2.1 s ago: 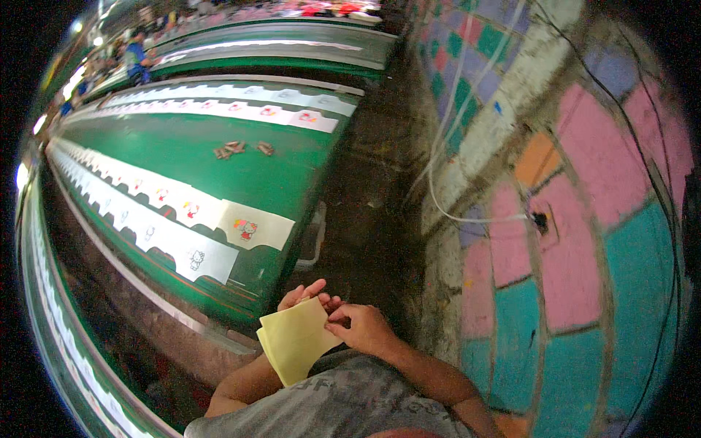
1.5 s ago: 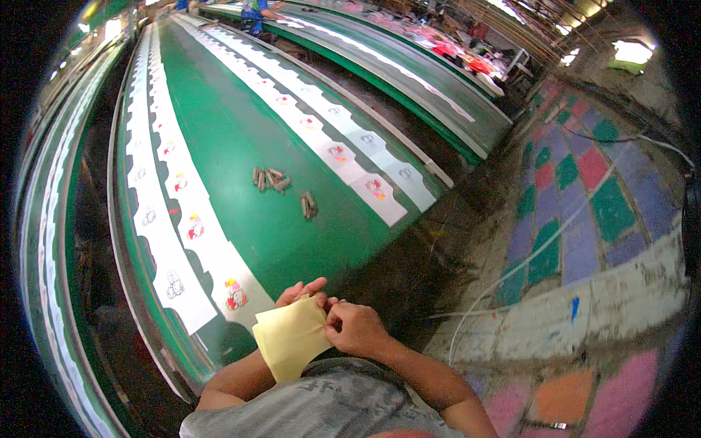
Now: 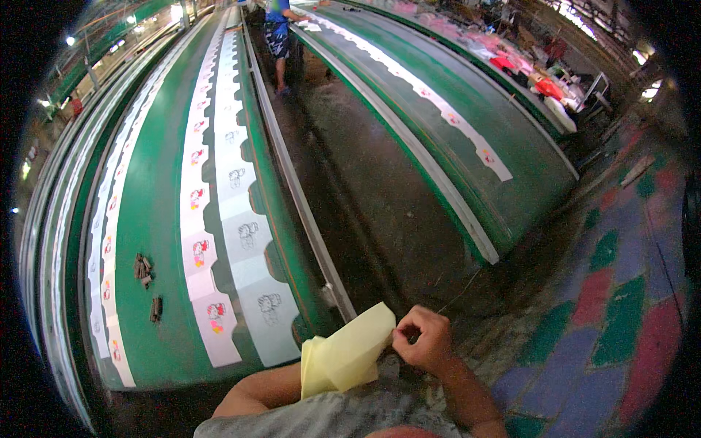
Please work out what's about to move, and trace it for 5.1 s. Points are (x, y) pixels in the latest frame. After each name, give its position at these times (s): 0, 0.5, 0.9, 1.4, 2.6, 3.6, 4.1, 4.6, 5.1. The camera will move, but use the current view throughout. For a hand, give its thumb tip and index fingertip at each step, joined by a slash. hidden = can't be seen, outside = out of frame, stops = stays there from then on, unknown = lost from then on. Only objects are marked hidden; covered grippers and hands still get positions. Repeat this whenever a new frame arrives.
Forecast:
stack of pale yellow fabric pieces: (323, 370) (421, 332) (412, 280) (352, 170) (269, 61) (294, 44) (302, 37) (303, 42) (303, 33)
pale yellow fabric piece: (361, 339) (457, 309) (437, 261) (374, 149) (293, 44) (322, 43) (319, 35) stops
left hand: (378, 351)/(386, 341) (464, 290)/(467, 293) (450, 245)/(447, 245) (389, 146)/(384, 149) (275, 55)/(277, 54) (309, 42)/(306, 43) (312, 34)/(312, 34) (311, 37)/(312, 38) (316, 32)/(320, 33)
right hand: (394, 332)/(403, 329) (471, 296)/(476, 296) (449, 250)/(450, 248) (387, 145)/(389, 145) (311, 46)/(312, 44) (337, 51)/(339, 50) (327, 42)/(331, 40) (326, 44)/(330, 41) (309, 33)/(312, 33)

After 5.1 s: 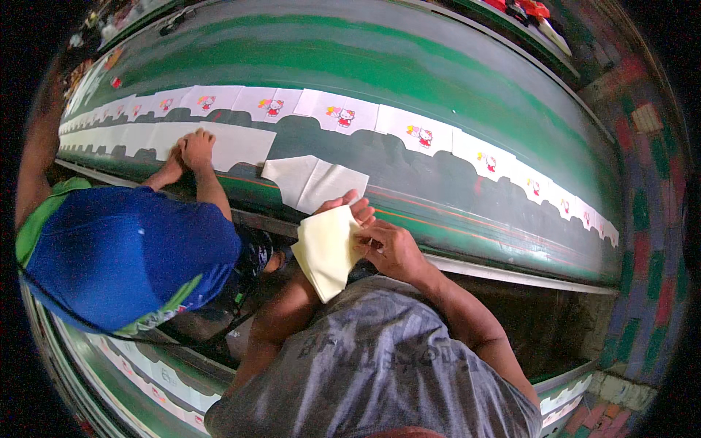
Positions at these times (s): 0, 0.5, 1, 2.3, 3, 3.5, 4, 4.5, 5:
stack of pale yellow fabric pieces: (328, 250) (375, 285) (404, 302) (332, 237) (430, 266) (467, 308) (453, 306) (366, 259) (445, 249)
pale yellow fabric piece: hidden (404, 244) (431, 267) (400, 206) stops
pale yellow fabric piece: hidden hidden hidden hidden hidden (489, 276) (461, 274) (451, 215) (472, 214)
left hand: (335, 200)/(351, 192) (426, 245)/(430, 226) (452, 277)/(451, 264) (351, 189)/(358, 196) (458, 223)/(459, 238) (512, 281)/(517, 273) (501, 272)/(501, 269) (385, 210)/(385, 205) (470, 217)/(474, 222)
right hand: (366, 245)/(363, 231) (441, 253)/(443, 252) (457, 262)/(460, 263) (454, 224)/(455, 220) (457, 267)/(459, 264) (514, 281)/(521, 280) (492, 265)/(494, 265) (497, 229)/(498, 229) (476, 252)/(477, 247)

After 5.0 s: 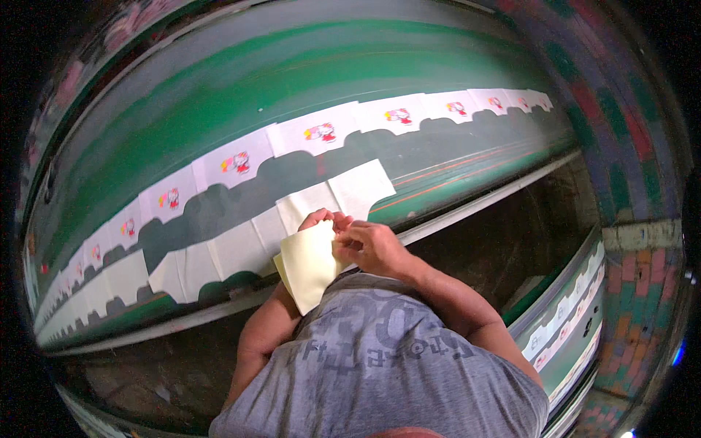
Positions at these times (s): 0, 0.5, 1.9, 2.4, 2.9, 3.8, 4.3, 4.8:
stack of pale yellow fabric pieces: (309, 265) (383, 259) (369, 270) (330, 262) (390, 235) (484, 238) (496, 230) (474, 228)
pale yellow fabric piece: hidden (395, 231) (389, 232) (397, 191) (423, 176) stops
pale yellow fabric piece: hidden hidden hidden hidden hidden (523, 213) (514, 206) (499, 201)
left hand: (319, 214)/(328, 215) (426, 231)/(429, 216) (401, 218)/(395, 215) (329, 211)/(330, 207) (393, 191)/(396, 194) (492, 198)/(493, 198) (508, 195)/(507, 195) (489, 189)/(484, 190)
right hand: (345, 247)/(345, 240) (429, 223)/(434, 219) (405, 210)/(409, 209) (439, 178)/(439, 177) (440, 200)/(438, 194) (516, 203)/(516, 203) (508, 197)/(508, 198) (489, 189)/(491, 190)

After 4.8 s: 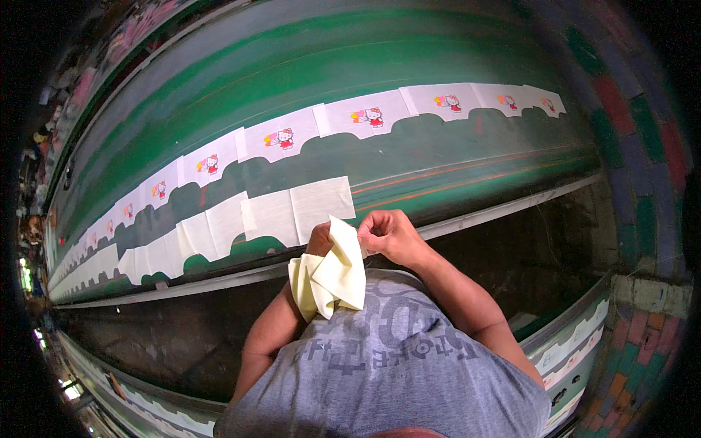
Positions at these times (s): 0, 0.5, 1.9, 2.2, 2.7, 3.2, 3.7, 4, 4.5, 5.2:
stack of pale yellow fabric pieces: (309, 287) (268, 275) (455, 267) (459, 270) (379, 240) (458, 207) (538, 205) (564, 222) (544, 214) (476, 208)
pale yellow fabric piece: (344, 263) (365, 198) (402, 187) stops
pale yellow fabric piece: hidden hidden (480, 234) (480, 237) (456, 172) (479, 166) stops
pale yellow fabric piece: hidden hidden hidden hidden hidden hidden hidden (553, 199) (527, 194) (514, 166)
left hand: (357, 237)/(353, 237) (271, 229)/(277, 220) (492, 237)/(502, 225) (496, 240)/(507, 225) (381, 189)/(385, 182) (463, 161)/(469, 166) (540, 174)/(539, 184) (573, 199)/(576, 192) (557, 186)/(558, 183) (471, 164)/(470, 156)
right hand: (357, 239)/(361, 240) (400, 198)/(403, 197) (501, 223)/(505, 222) (497, 225)/(499, 225) (495, 175)/(496, 173) (501, 188)/(499, 183) (553, 198)/(556, 195) (566, 189)/(569, 188) (540, 184)/(542, 183) (547, 159)/(548, 158)

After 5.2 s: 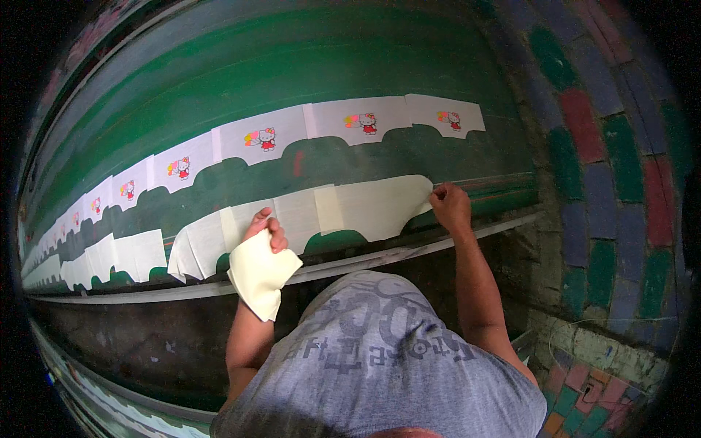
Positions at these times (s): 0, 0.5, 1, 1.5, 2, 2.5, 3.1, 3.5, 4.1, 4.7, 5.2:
stack of pale yellow fabric pieces: (262, 274) (375, 253) (436, 277) (412, 273) (391, 274) (350, 266) (445, 234) (480, 244) (464, 273) (449, 284) (452, 267)
pale yellow fabric piece: hidden hidden (494, 251) (473, 256) (436, 250) (437, 198) (474, 189) stops
pale yellow fabric piece: hidden hidden hidden hidden hidden hidden hidden hidden (519, 239) (504, 249) (504, 184)
left hand: (264, 220)/(269, 209) (397, 201)/(402, 205) (477, 234)/(468, 226) (452, 239)/(447, 228) (426, 241)/(405, 215) (359, 215)/(359, 205) (450, 182)/(455, 194) (484, 197)/(489, 206) (491, 226)/(485, 219) (478, 247)/(475, 230) (447, 219)/(441, 213)
right hand: (430, 197)/(435, 195) (405, 242)/(407, 235) (487, 239)/(493, 235) (471, 230)/(474, 227) (434, 223)/(435, 221) (481, 194)/(483, 193) (467, 227)/(461, 220) (492, 231)/(493, 227) (497, 223)/(497, 219) (484, 231)/(483, 228) (515, 184)/(516, 182)

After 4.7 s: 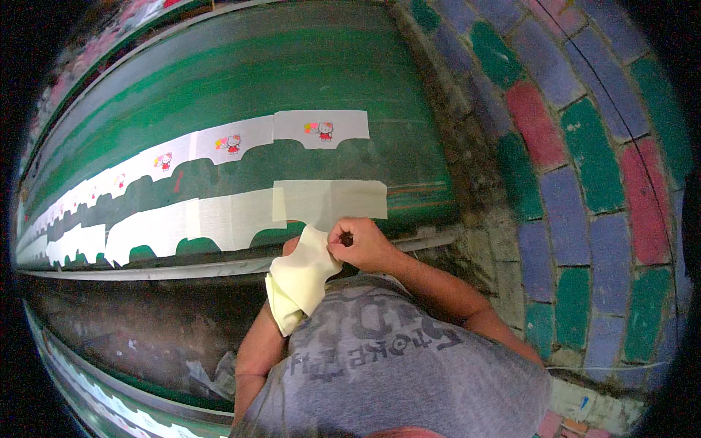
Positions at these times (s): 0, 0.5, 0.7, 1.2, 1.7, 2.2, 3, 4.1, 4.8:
stack of pale yellow fabric pieces: (286, 304) (306, 290) (318, 299) (315, 310) (274, 364) (236, 412) (114, 375) (48, 329) hidden
pale yellow fabric piece: (308, 266) (389, 196) (398, 197) (393, 185) (304, 251) hidden hidden hidden hidden
left hand: (334, 269)/(328, 248) (302, 236)/(301, 229) (301, 243)/(303, 239) (291, 261)/(287, 252) (228, 344)/(214, 335) (197, 397)/(195, 393) (97, 357)/(105, 359) (42, 318)/(46, 319) unknown
right hand: (330, 249)/(333, 246) (426, 200)/(429, 198) (442, 196)/(445, 194) (434, 168)/(436, 162) (282, 346)/(276, 346) (209, 359)/(207, 360) (109, 345)/(104, 341) (47, 313)/(46, 311) unknown

